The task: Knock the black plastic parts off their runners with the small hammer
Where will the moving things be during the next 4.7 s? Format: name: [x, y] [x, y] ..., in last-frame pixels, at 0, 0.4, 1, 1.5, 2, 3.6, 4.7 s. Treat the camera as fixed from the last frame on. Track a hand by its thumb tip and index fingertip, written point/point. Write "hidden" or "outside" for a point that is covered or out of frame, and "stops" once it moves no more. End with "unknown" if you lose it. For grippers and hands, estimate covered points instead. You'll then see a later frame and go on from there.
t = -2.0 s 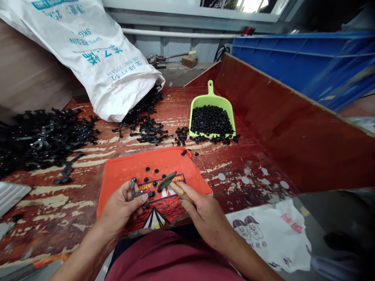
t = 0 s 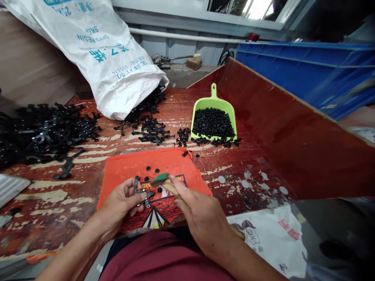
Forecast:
small hammer with green head and wooden handle: [172, 189] [166, 197] [178, 189] [175, 189] [161, 180] [181, 174] [176, 174]
black plastic branched runner: [142, 193] [142, 191] [132, 173] [131, 173] [130, 172] [122, 157] [135, 155]
left hand: [151, 192]/[141, 189] [152, 193]/[142, 190] [141, 177]/[130, 171] [146, 175]/[130, 173] [144, 175]/[130, 174] [131, 169]/[122, 175] [146, 164]/[139, 158]
right hand: [177, 200]/[169, 180] [174, 205]/[165, 184] [184, 197]/[172, 180] [182, 196]/[173, 179] [168, 186]/[160, 167] [188, 183]/[177, 166] [183, 180]/[173, 166]

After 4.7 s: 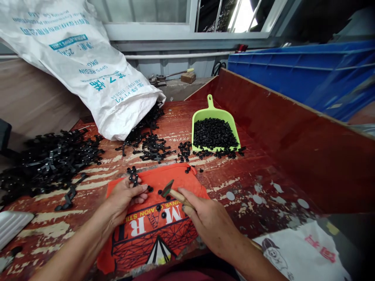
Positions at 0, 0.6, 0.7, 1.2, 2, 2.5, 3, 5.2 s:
small hammer with green head and wooden handle: [179, 197] [172, 186] [173, 186] [165, 192] [180, 185] [180, 185] [181, 185] [191, 186]
black plastic branched runner: [135, 178] [136, 178] [135, 178] [136, 176] [134, 180] [130, 178] [131, 177] outside
left hand: [148, 187]/[140, 181] [147, 188]/[141, 182] [147, 188]/[140, 182] [148, 185]/[144, 183] [144, 186]/[139, 180] [145, 184]/[134, 178] [147, 184]/[134, 177] [63, 137]/[52, 134]
right hand: [187, 204]/[176, 188] [179, 193]/[171, 177] [179, 193]/[170, 179] [171, 198]/[164, 182] [186, 191]/[179, 176] [184, 192]/[180, 176] [184, 192]/[180, 176] [196, 191]/[187, 177]

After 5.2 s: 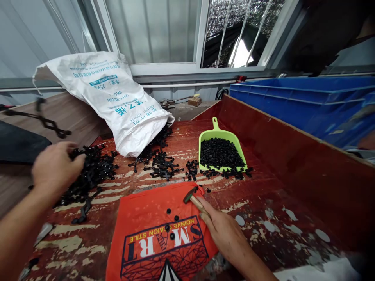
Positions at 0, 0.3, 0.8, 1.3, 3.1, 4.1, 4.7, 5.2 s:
small hammer with green head and wooden handle: [200, 206] [198, 204] [199, 206] [198, 207] hidden [200, 233] [197, 237] [185, 228]
black plastic branched runner: hidden hidden hidden [133, 182] [162, 234] [157, 226] stops
left hand: [92, 155]/[84, 151] [120, 161]/[122, 159] [139, 158]/[136, 159] [141, 173]/[139, 177] [175, 235]/[180, 233] [170, 225]/[159, 229] [170, 224]/[159, 222] [170, 225]/[160, 224]

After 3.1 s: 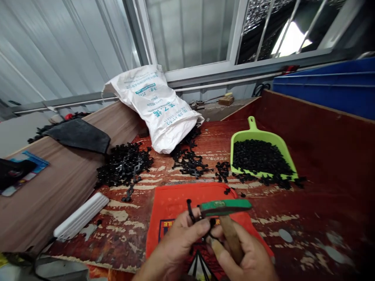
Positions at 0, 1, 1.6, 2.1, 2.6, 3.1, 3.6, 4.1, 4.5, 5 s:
small hammer with green head and wooden handle: hidden [233, 236] [230, 237] [218, 224] [213, 228] [232, 225] [235, 238] [236, 237] [233, 234] [235, 227]
black plastic branched runner: [198, 221] [189, 216] [190, 218] [191, 218] [189, 218] [186, 222] [194, 245] [195, 249] [196, 250] [192, 249]
left hand: [212, 224]/[214, 226] [202, 218]/[190, 220] [201, 217]/[190, 214] [202, 218]/[191, 216] [199, 217]/[189, 215] [193, 211]/[189, 218] [197, 227]/[191, 242] [202, 229]/[192, 245] [199, 227]/[198, 243] [199, 225]/[194, 241]

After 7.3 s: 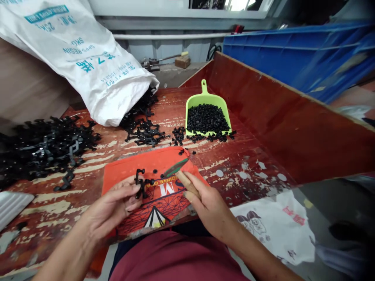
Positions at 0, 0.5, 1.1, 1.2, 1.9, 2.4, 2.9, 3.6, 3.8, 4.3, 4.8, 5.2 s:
small hammer with green head and wooden handle: [185, 180] [190, 180] [186, 180] [186, 180] [182, 175] [175, 168] [168, 171] [166, 171] [167, 168] [167, 166] [180, 163] [186, 172]
black plastic branched runner: [141, 183] [137, 166] [143, 166] [143, 166] [146, 165] [143, 165] [145, 164] [144, 164] [143, 164] [143, 164] [143, 165] [149, 164]
left hand: [142, 186]/[145, 183] [149, 170]/[140, 168] [149, 169]/[146, 167] [149, 170]/[146, 166] [155, 168]/[145, 164] [154, 169]/[146, 166] [151, 169]/[150, 167] [154, 167]/[149, 167] [153, 168]/[148, 168] [153, 167]/[148, 167] [146, 170]/[146, 165] [155, 165]/[151, 165]
right hand: [188, 190]/[180, 171] [192, 190]/[183, 174] [189, 191]/[182, 178] [189, 192]/[182, 178] [186, 182]/[178, 170] [179, 175]/[173, 162] [172, 178]/[167, 164] [173, 177]/[166, 161] [174, 176]/[167, 157] [171, 175]/[164, 157] [184, 170]/[177, 153] [190, 180]/[181, 163]

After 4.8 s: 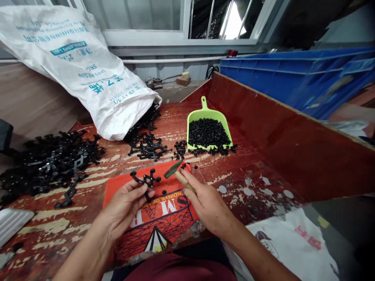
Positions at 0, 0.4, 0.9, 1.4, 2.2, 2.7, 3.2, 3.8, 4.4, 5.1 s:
small hammer with green head and wooden handle: [183, 180] [189, 189] [191, 185] [183, 178] [178, 196] [195, 196] [196, 196] [180, 192] [179, 194] hidden
black plastic branched runner: [146, 181] [152, 180] [153, 180] [168, 189] [159, 201] [156, 188] [153, 188] [152, 188] [153, 191] outside
left hand: [149, 186]/[149, 182] [157, 182]/[153, 181] [155, 185]/[155, 181] [153, 208]/[148, 209] [171, 208]/[173, 202] [165, 188]/[160, 191] [163, 190]/[156, 195] [161, 190]/[156, 197] [160, 188]/[156, 196] [20, 173]/[17, 176]
right hand: [187, 188]/[179, 169] [193, 198]/[184, 180] [189, 198]/[184, 188] [175, 195]/[174, 195] [176, 211]/[170, 206] [203, 208]/[196, 199] [203, 208]/[195, 196] [187, 202]/[177, 182] [186, 203]/[177, 182] [173, 178]/[168, 166]

